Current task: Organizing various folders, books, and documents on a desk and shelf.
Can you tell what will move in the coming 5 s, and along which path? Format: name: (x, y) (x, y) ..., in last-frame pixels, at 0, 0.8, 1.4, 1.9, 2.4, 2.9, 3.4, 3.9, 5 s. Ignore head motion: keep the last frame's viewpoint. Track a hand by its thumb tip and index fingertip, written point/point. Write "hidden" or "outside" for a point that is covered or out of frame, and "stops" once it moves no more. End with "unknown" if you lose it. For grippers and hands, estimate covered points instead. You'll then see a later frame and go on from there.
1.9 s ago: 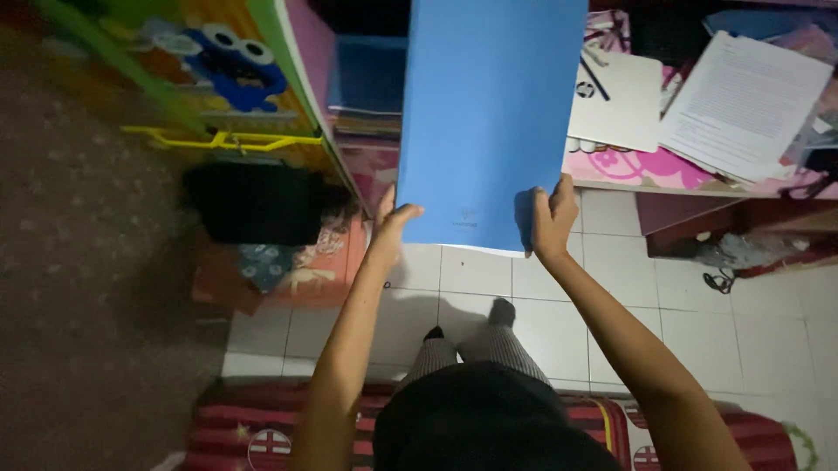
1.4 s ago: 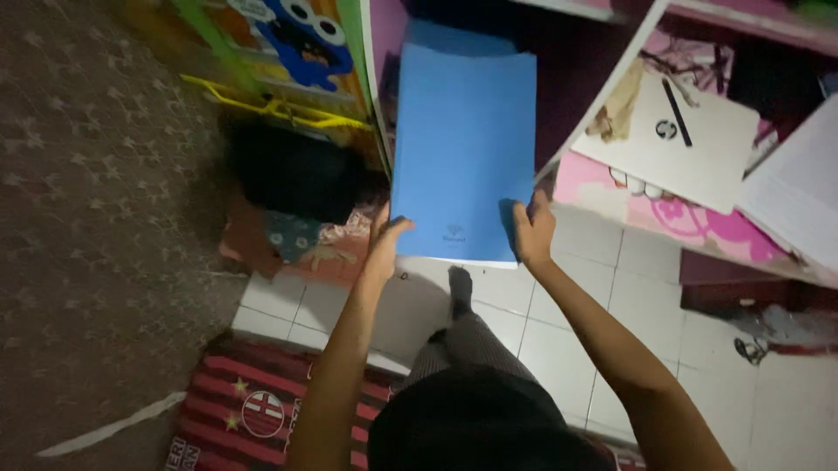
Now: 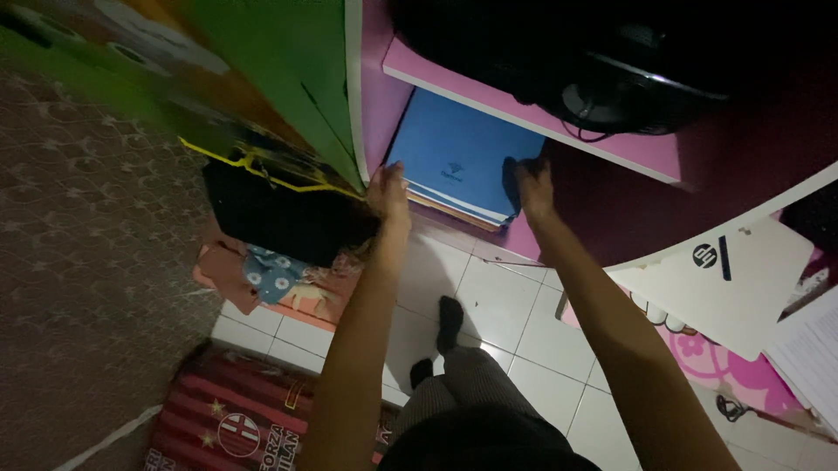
blue folder with logo: (466, 144) (462, 147) (462, 160) stops
clipped stack of printed papers: (812, 347) (812, 347) (812, 347) (812, 347) (812, 347) (812, 347) outside outside outside
left hand: (398, 163)/(396, 165) (393, 186)/(391, 196) (436, 227)/(437, 223) (533, 286)/(541, 281) (699, 360)/(699, 355) (782, 375)/(773, 367) (772, 336)/(762, 312) (793, 330)/(778, 311) outside
right hand: (520, 166)/(532, 155) (505, 183)/(535, 170) (548, 234)/(544, 227) (647, 335)/(646, 326) (826, 440)/(822, 434) outside outside outside outside

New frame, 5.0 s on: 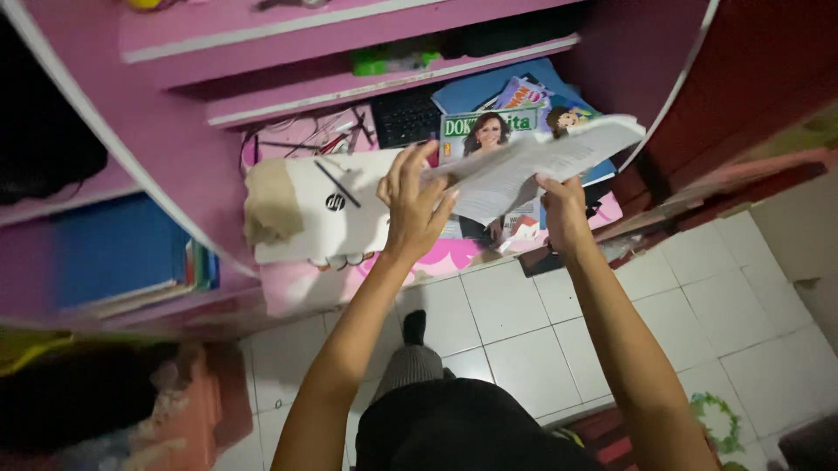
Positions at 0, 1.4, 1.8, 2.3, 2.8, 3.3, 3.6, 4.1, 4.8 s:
clipped stack of printed papers: (530, 167) (167, 322) (138, 256) (123, 241) (113, 238) (97, 240) (108, 271) stops
magazine with woman on cover: (487, 164) (487, 164) (487, 164) (487, 164) (487, 164) (487, 164) (487, 164) (487, 164) (489, 181)
left hand: (454, 194)/(445, 185) (119, 358)/(127, 346) (78, 316)/(59, 295) (67, 315)/(58, 304) (79, 316)/(63, 306) (95, 316)/(81, 307) (78, 315)/(76, 297) (263, 264)/(272, 249) (441, 231)/(438, 228)
right hand: (541, 179)/(547, 169) (221, 325)/(243, 322) (205, 256)/(208, 250) (200, 232)/(202, 228) (179, 233)/(186, 224) (163, 248)/(172, 221) (164, 275)/(166, 255) (358, 251)/(356, 247) (537, 240)/(542, 232)

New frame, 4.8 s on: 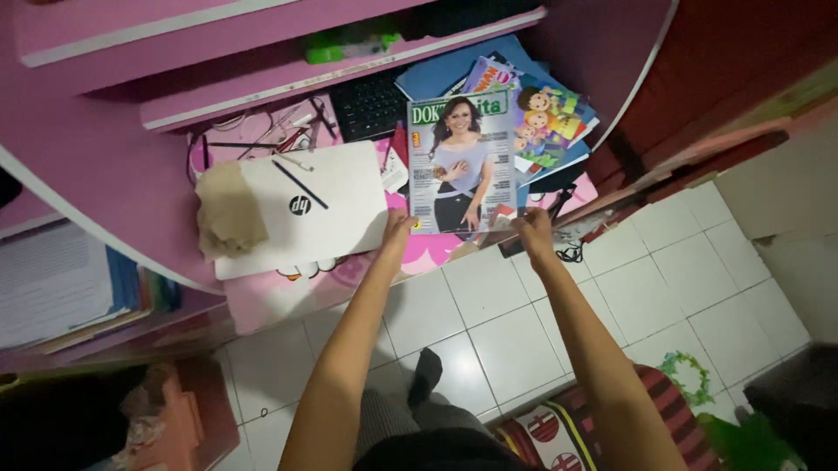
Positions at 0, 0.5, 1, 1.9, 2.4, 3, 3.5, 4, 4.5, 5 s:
magazine with woman on cover: (462, 162) (472, 159) (409, 162) (397, 176) stops
children's activity book with booklets: (534, 114) (534, 114) (534, 114) (518, 121) (520, 131) (518, 136) (453, 157) (358, 195) (377, 177) (377, 177)
blue folder with small label: (443, 75) (443, 75) (443, 75) (443, 75) (443, 75) (443, 75) (443, 75) (443, 75) (484, 122) (490, 119)
left hand: (416, 218)/(413, 215) (436, 208)/(439, 201) (385, 214)/(385, 204) (435, 187)/(437, 174) (479, 181)/(479, 172) (501, 166)/(500, 168) (441, 174)/(431, 165) (341, 211)/(321, 203) (402, 179)/(395, 168) (462, 180)/(467, 181)
right hand: (514, 220)/(519, 210) (511, 213)/(520, 204) (464, 205)/(468, 199) (521, 164)/(525, 159) (551, 140)/(576, 110) (556, 130)/(580, 104) (507, 150)/(512, 140) (471, 173)/(479, 140) (479, 205)/(499, 155) (484, 188)/(501, 174)

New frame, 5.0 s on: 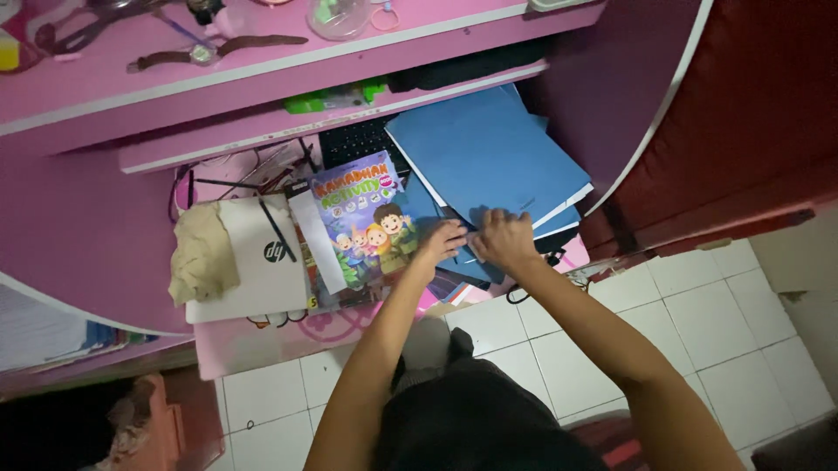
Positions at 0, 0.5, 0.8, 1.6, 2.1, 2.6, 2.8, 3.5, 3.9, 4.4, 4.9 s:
blue folder with small label: (487, 160) (475, 165) (459, 170) (396, 231) (233, 313) (104, 409) (118, 389) (100, 327) (66, 302) (75, 287) (75, 286)
left hand: (452, 223)/(460, 222) (461, 207)/(463, 210) (440, 210)/(437, 208) (361, 301)/(361, 282) (195, 467)/(198, 431) outside outside (11, 415)/(42, 402) outside outside/(7, 350) outside/(8, 360)
right hand: (473, 237)/(492, 222) (466, 239)/(474, 233) (543, 185)/(557, 173) (460, 244)/(458, 245) (308, 349)/(303, 334) (157, 407)/(160, 393) (151, 383)/(162, 368) (154, 319)/(161, 307) (89, 296)/(91, 282) (95, 265)/(111, 245) (125, 267)/(140, 244)

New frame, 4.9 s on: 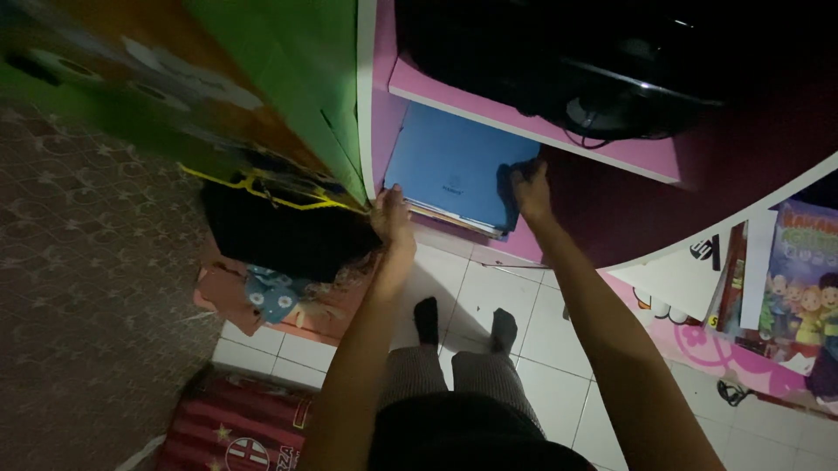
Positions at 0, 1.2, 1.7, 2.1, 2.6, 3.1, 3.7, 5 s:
blue folder with small label: (461, 158) (444, 169) stops
white folder with colorful ring: outside outside outside outside outside outside outside (748, 301)
left hand: (397, 187)/(394, 188) (617, 288)/(623, 276) (782, 367)/(787, 358) (814, 372)/(818, 370) (822, 324)/(821, 323) (813, 317)/(806, 315) (834, 325)/(802, 320) (755, 389)/(740, 363)
right hand: (516, 171)/(534, 158) (693, 287)/(689, 282) outside outside outside outside outside (837, 400)/outside

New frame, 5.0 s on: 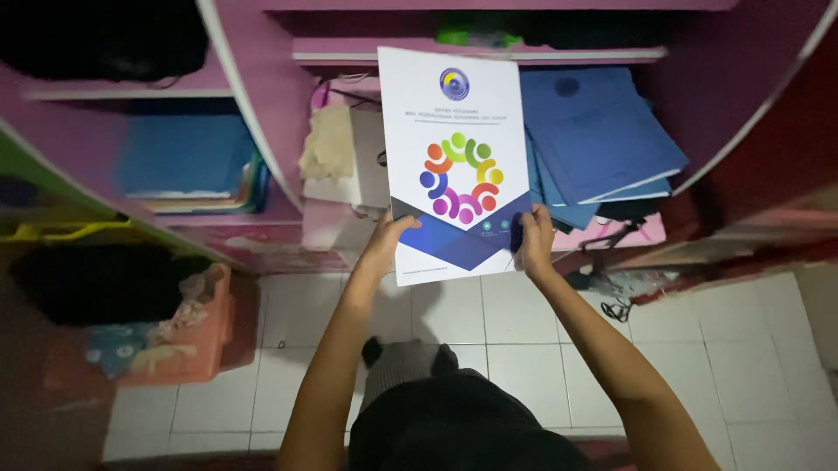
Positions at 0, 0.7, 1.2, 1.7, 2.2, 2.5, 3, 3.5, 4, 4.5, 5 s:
white folder with colorful ring: (458, 170) (266, 196) (177, 263) (188, 208) (182, 131) (194, 125) (178, 127) (175, 125) (149, 122) (90, 124) (90, 124)
left hand: (416, 222)/(417, 210) (238, 273)/(245, 262) (159, 319)/(168, 308) (149, 288)/(152, 274) (145, 198)/(157, 196) (148, 182)/(159, 176) (131, 180)/(145, 181) (151, 185)/(155, 186) (140, 191)/(152, 191) (145, 210)/(159, 200) (231, 225)/(248, 214)
right hand: (521, 215)/(522, 211) (363, 225)/(361, 213) (280, 262)/(278, 259) (286, 214)/(288, 215) (273, 148)/(275, 145) (276, 135)/(278, 134) (259, 141)/(269, 132) (246, 146)/(259, 133) (234, 144)/(250, 126) (247, 185)/(250, 185) (347, 235)/(346, 232)

